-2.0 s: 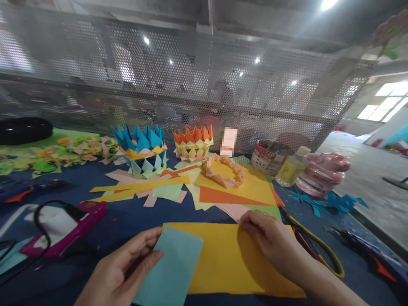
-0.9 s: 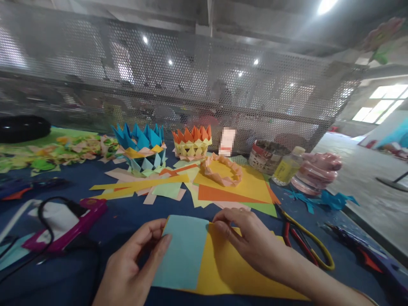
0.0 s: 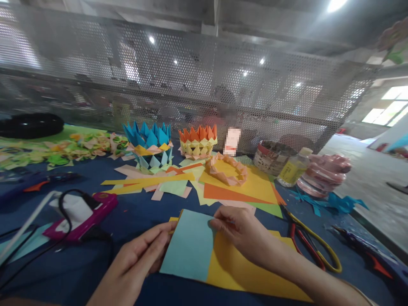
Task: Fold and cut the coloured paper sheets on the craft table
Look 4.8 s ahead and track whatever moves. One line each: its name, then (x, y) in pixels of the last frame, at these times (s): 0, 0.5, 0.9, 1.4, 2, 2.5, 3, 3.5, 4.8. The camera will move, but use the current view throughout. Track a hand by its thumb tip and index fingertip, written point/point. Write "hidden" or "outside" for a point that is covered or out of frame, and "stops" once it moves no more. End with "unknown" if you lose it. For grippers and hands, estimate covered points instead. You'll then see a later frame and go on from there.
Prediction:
light blue paper piece: (189, 246) (189, 245) (190, 243) (189, 243) (196, 252) (195, 256) (197, 254) (195, 239) (189, 258)
long yellow paper sheet: (231, 262) (230, 261) (230, 259) (229, 258) (232, 260) (232, 261) (232, 261) (229, 245) (231, 269)
left hand: (169, 229)/(178, 215) (181, 239)/(184, 220) (183, 238)/(185, 219) (179, 237)/(186, 219) (177, 234)/(181, 239) (179, 236)/(170, 258) (174, 235)/(167, 258) (155, 227)/(154, 217) (178, 268)/(176, 237)
right hand: (212, 220)/(219, 231) (212, 219)/(220, 231) (211, 218)/(219, 230) (212, 217)/(218, 231) (216, 220)/(213, 228) (214, 222)/(209, 228) (215, 221)/(212, 227) (217, 213)/(214, 219) (207, 231)/(212, 234)

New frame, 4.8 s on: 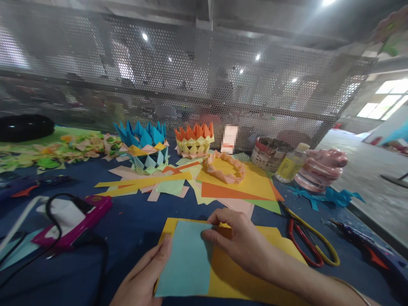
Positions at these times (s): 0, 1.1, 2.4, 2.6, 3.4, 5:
light blue paper piece: (187, 258) (189, 252) (191, 249) (190, 249) (189, 250) (187, 269)
long yellow paper sheet: (229, 268) (229, 266) (230, 263) (230, 263) (229, 265) (231, 279)
left hand: (175, 270)/(173, 237) (191, 253)/(196, 224) (180, 241)/(188, 226) (190, 247)/(196, 220) (184, 242)/(187, 223) (189, 255)/(197, 234)
right hand: (205, 231)/(209, 233) (203, 228)/(209, 231) (205, 225)/(213, 231) (204, 226)/(212, 232) (203, 229)/(210, 231) (200, 238)/(208, 239)

